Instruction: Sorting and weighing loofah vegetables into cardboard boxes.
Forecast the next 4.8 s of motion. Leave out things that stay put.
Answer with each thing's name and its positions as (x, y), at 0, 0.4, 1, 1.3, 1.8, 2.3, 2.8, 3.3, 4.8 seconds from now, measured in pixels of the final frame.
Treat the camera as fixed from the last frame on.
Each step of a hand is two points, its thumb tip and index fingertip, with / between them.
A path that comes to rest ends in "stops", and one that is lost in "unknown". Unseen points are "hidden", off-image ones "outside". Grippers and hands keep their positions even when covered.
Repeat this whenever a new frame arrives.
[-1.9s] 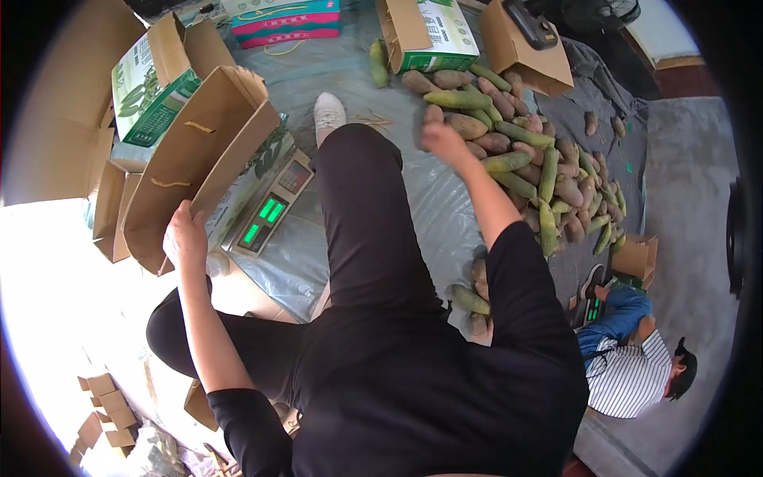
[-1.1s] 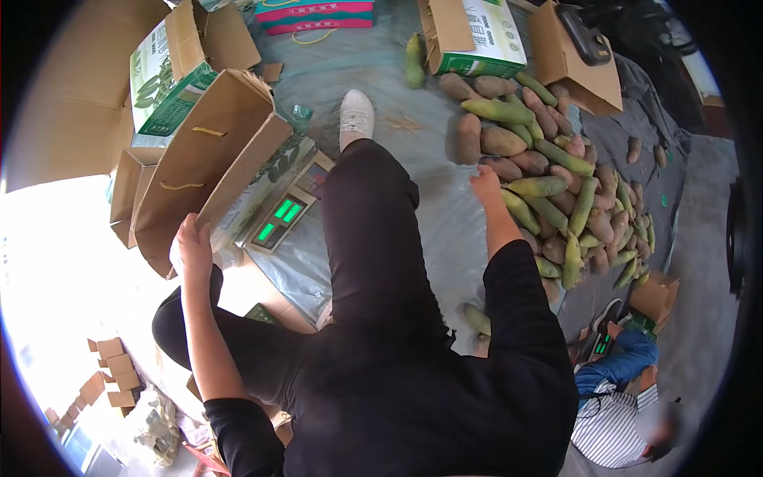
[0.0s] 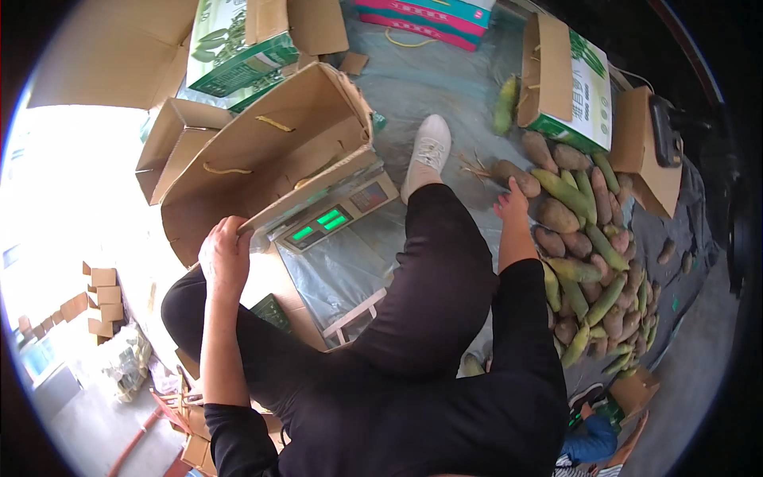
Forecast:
open cardboard box with yellow rope handles: (272, 161) (277, 160) (279, 166) (272, 185) (263, 174) (259, 167) (256, 171) (270, 177) (266, 169)
reddish-brown sweet potato: (514, 178) (513, 173) (515, 194) (517, 206) (338, 78) (282, 143) (323, 140) stops
green loofah-like vegetable: (507, 104) (507, 104) (507, 104) (507, 104) (505, 103) (504, 102) (502, 101) (516, 107) (435, 80)
left hand: (245, 233)/(243, 226) (251, 230)/(248, 226) (268, 226)/(266, 222) (268, 248)/(266, 244) (259, 228)/(254, 225) (258, 229)/(250, 224) (252, 232)/(251, 230) (262, 237)/(259, 232) (257, 230)/(253, 225)
right hand: (509, 175)/(509, 189) (527, 170)/(519, 183) (504, 236)/(505, 233) (507, 227)/(527, 213) (374, 139)/(375, 44) (304, 145)/(282, 119) (500, 110)/(506, 104) (508, 129)/(525, 128) (510, 144)/(487, 110)

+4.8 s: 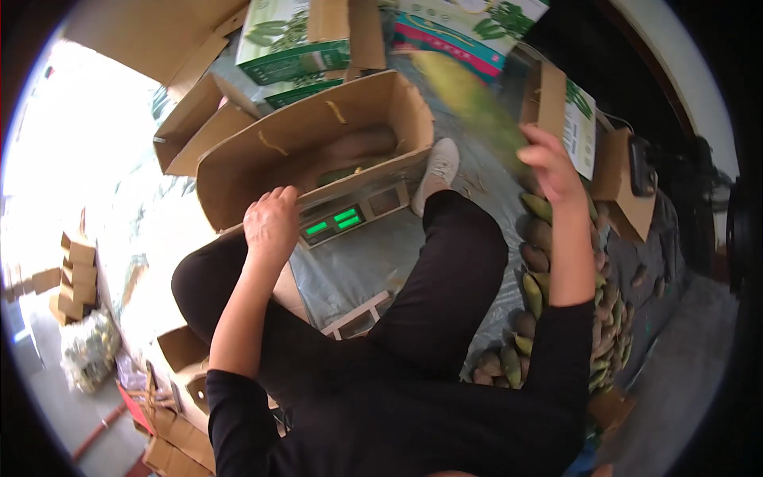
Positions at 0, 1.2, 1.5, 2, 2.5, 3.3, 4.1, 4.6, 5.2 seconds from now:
green loofah-like vegetable: (471, 105) (354, 157) stops
green loofah-like vegetable: hidden (554, 217) (538, 210) (536, 214) (523, 212) (276, 149) (302, 163) stops
plump brown sweet potato: (546, 232) (546, 232) (546, 232) (546, 232) (546, 232) (546, 232) (533, 232) (528, 235) (515, 182)
left hand: (295, 208)/(292, 203) (284, 209)/(279, 204) (277, 214)/(275, 208) (277, 215)/(277, 210) (296, 212)/(293, 208) (288, 212)/(284, 207) (286, 211)/(283, 207) (290, 212)/(285, 209) (296, 213)/(292, 207)
right hand: (527, 153)/(508, 131) (526, 206)/(530, 201) (550, 219)/(552, 209) (553, 219)/(554, 216) (524, 235)/(533, 218) (349, 144)/(341, 121) (534, 235)/(534, 228) (531, 240)/(528, 222) (517, 190)/(535, 174)

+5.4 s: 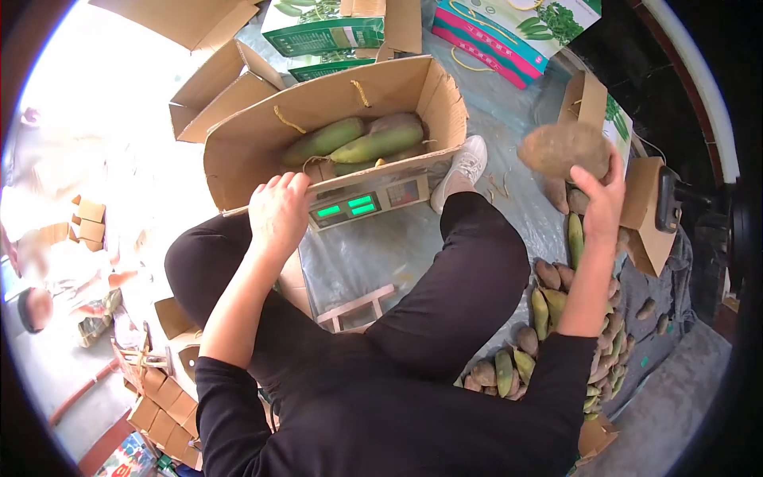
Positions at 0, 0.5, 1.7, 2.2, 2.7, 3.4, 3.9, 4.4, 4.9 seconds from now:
open cardboard box with yellow rope handles: (334, 135) (313, 146) (335, 139) (344, 139) (343, 139) (326, 148) (335, 138) stops
plump brown sweet potato: (564, 150) (333, 105) (282, 174) stops
long reddish-brown sweet potato: (556, 191) (556, 191) (552, 192) (524, 215) (503, 213) (371, 82) (323, 142) stops
left hand: (308, 195)/(305, 189) (303, 196)/(301, 188) (297, 200)/(296, 194) (303, 196)/(302, 191) (305, 197)/(304, 190) (310, 206)/(314, 177) (504, 287)/(534, 246) (510, 277)/(530, 258) (470, 225)/(479, 204)
right hand: (576, 168)/(597, 136) (350, 146)/(364, 86) (552, 205)/(569, 192) (537, 221)/(552, 201) (502, 227)/(520, 205) (406, 112)/(402, 43) (538, 164)/(541, 148) (496, 211)/(499, 203) (485, 243)/(488, 235)

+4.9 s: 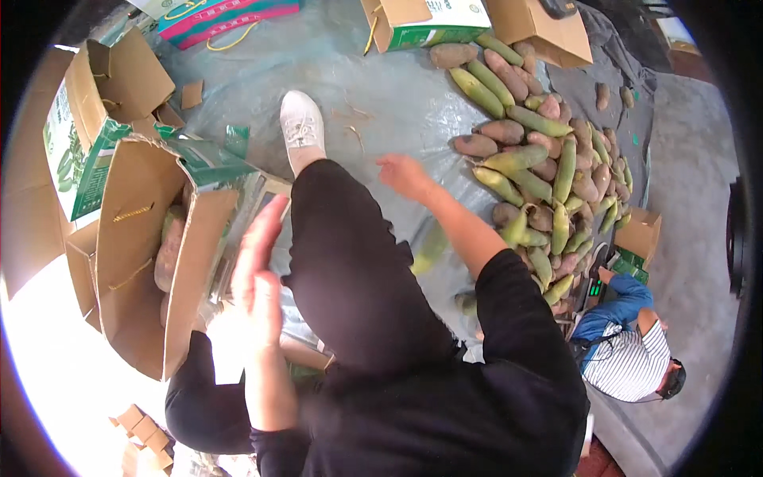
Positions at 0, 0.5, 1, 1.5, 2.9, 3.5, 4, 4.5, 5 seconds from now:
green loofah-like vegetable: (430, 244) (426, 222) hidden hidden (160, 222) stops
green loofah-like vegetable: hidden hidden hidden hidden (421, 231) (429, 188) hidden hidden hidden
left hand: (272, 266)/(286, 205) (263, 326)/(256, 306) (182, 384)/(157, 373) (194, 376)/(162, 358) (187, 368)/(157, 352) (179, 372)/(150, 359) (177, 366)/(148, 353) stops
right hand: (382, 177)/(380, 165) (422, 203)/(426, 190) (442, 214)/(444, 197) (429, 194)/(431, 177) (356, 131)/(360, 106) (417, 202)/(433, 184) (422, 199)/(444, 179) (397, 203)/(410, 188) (423, 213)/(431, 193)

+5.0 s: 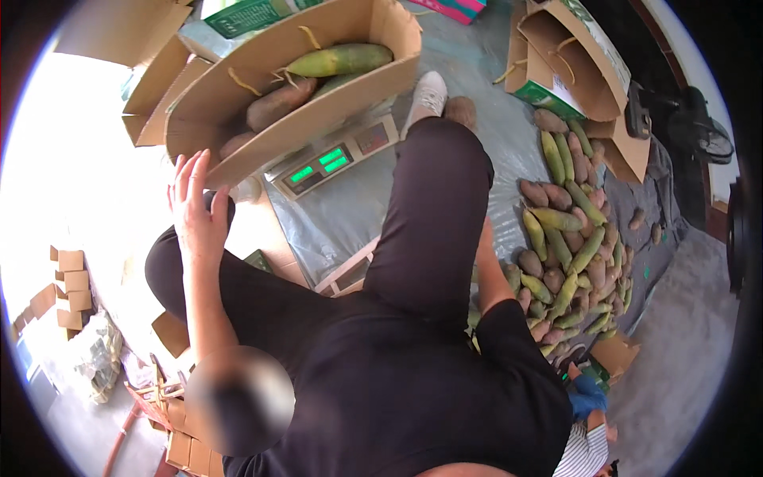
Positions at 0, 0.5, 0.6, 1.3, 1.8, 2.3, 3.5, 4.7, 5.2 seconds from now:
open cardboard box with yellow rope handles: (296, 89) (296, 89) (296, 89) (296, 89) (296, 89) (285, 93) (153, 218) (168, 271) hidden
plump brown sweet potato: (237, 144) (237, 144) (237, 144) (237, 144) (237, 144) (237, 144) (148, 268) hidden hidden
long reddish-brown sweet potato: (280, 103) (280, 103) (280, 103) (280, 103) (280, 103) (280, 103) (158, 233) hidden hidden
green loofah-like vegetable: (339, 60) (339, 60) (339, 60) (339, 60) (339, 60) (339, 60) (154, 187) hidden hidden
green loofah-like vegetable: hidden (473, 46) (412, 19) (262, 92) (262, 92) (262, 92) (141, 224) hidden hidden
left hand: (221, 187)/(209, 151) (219, 194)/(200, 160) (219, 193)/(200, 159) (219, 189)/(200, 158) (193, 198)/(170, 162) (176, 155)/(177, 160) (132, 285)/(136, 284) (175, 271)/(168, 261) (164, 208)/(165, 187)
right hand: (465, 226)/(477, 215) (483, 95)/(495, 51) (439, 65)/(443, 13) (411, 21)/outside (412, 32)/(415, 13) (404, 33)/(416, 35) (178, 143)/(190, 132) (389, 58)/(390, 54) (528, 57)/(526, 54)

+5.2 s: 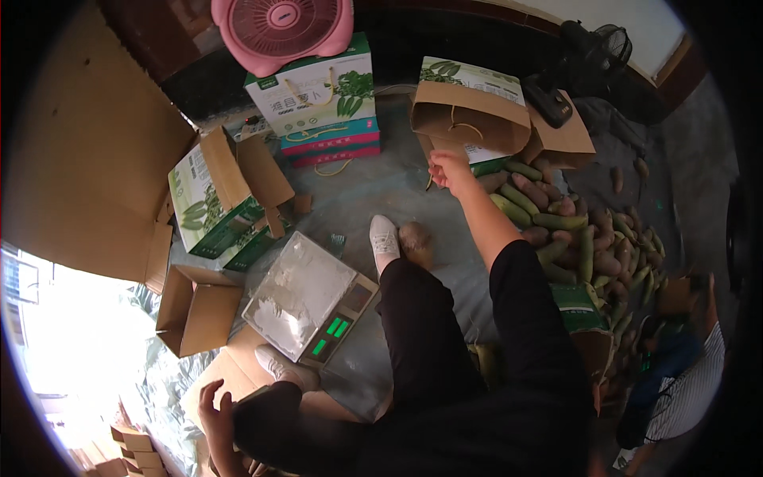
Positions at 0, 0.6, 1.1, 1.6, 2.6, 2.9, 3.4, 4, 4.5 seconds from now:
green and white cardboard box with rope handles: (471, 107) (472, 105) (465, 129) (425, 176) (293, 305) (274, 302) (278, 310) (281, 302) (287, 304)
left hand: (226, 399)/(221, 385) (225, 392)/(220, 382) (225, 384)/(217, 376) (225, 371)/(212, 350) (233, 351)/(234, 336) (220, 359)/(220, 340) (242, 345)/(226, 326) (283, 352)/(279, 344) (291, 361)/(288, 352)
right hand: (432, 157)/(430, 153) (446, 99)/(456, 97) (467, 141)/(473, 138) (430, 188)/(437, 173) (531, 270)/(547, 242) (477, 291)/(477, 276) (475, 323)/(475, 312) (472, 333)/(478, 324) (415, 265)/(437, 240)

